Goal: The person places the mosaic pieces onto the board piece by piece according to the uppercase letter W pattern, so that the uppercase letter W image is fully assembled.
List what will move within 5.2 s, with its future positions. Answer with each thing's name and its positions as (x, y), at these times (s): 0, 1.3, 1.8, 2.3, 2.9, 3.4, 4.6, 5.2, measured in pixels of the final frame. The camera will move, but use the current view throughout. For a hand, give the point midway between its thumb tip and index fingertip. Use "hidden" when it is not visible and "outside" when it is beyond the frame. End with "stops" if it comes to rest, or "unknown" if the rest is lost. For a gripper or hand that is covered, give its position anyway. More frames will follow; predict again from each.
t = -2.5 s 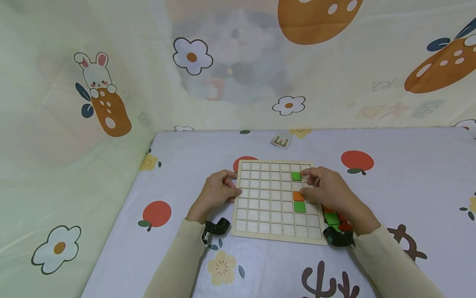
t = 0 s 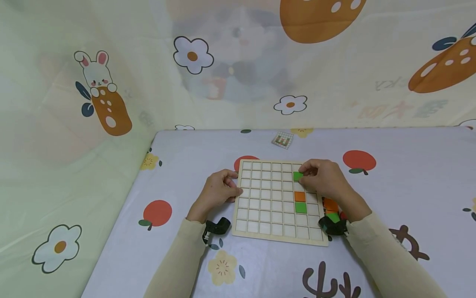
right hand: (305, 175) (305, 176) (305, 183) (305, 185) (305, 186) (305, 184) (349, 223) (352, 220)

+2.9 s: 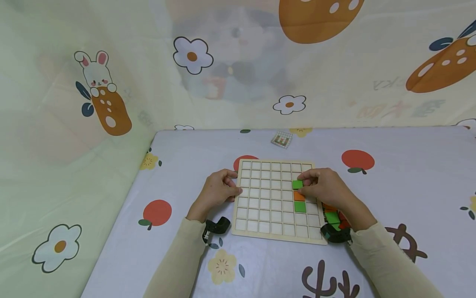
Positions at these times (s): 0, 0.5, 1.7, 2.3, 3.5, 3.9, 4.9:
red quarter-circle tile: hidden hidden (345, 218) (345, 216) (353, 216) (354, 213) (357, 214)
right hand: (304, 185) (304, 183) (348, 221) (350, 219) (357, 218) (357, 207) (359, 204)

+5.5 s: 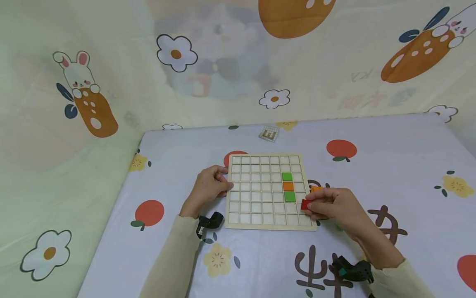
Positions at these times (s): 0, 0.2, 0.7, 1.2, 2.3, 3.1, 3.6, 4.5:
red quarter-circle tile: (305, 204) (299, 206) (293, 207) stops
green square tile: hidden hidden hidden hidden hidden hidden (323, 200) (310, 200)
right hand: (311, 200) (305, 201) (299, 202) (297, 203) (294, 202) (302, 200) (323, 197) (311, 200)

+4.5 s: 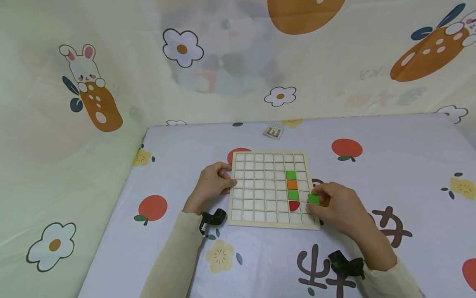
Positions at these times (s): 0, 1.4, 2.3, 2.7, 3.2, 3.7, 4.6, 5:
green square tile: (314, 199) (285, 204) stops
right hand: (315, 200) (287, 205) (287, 203) (286, 204) (285, 204) (286, 204) (294, 199) (318, 194)

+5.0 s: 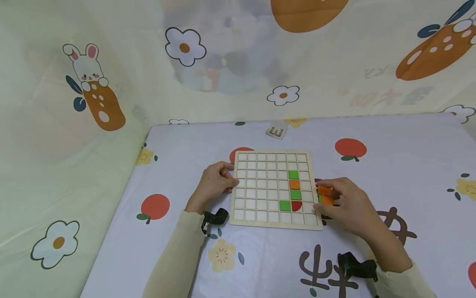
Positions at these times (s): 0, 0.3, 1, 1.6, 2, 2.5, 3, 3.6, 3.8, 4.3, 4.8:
orange square tile: (326, 200) (326, 200) (326, 202) (322, 198) (312, 199) (299, 193) (291, 197) (280, 202) (277, 204) (274, 205) (273, 205)
right hand: (320, 194) (332, 198) (329, 204) (327, 194) (317, 199) (305, 194) (297, 197) (285, 202) (283, 203) stops

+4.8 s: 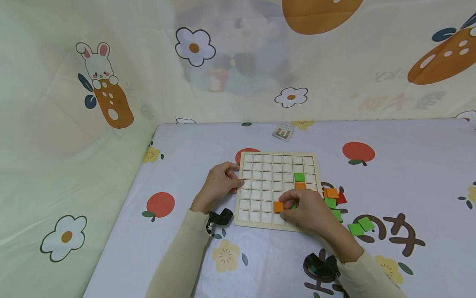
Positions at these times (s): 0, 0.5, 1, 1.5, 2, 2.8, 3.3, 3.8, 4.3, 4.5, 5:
green square tile: (366, 223) (366, 223) (366, 223) (366, 223) (366, 223) (366, 223) (366, 223) (365, 224) (358, 218) (357, 213) (353, 210)
right hand: (285, 207) (285, 207) (285, 207) (285, 207) (285, 206) (343, 210) (369, 218) (368, 222) (359, 214) (357, 209) (356, 211)

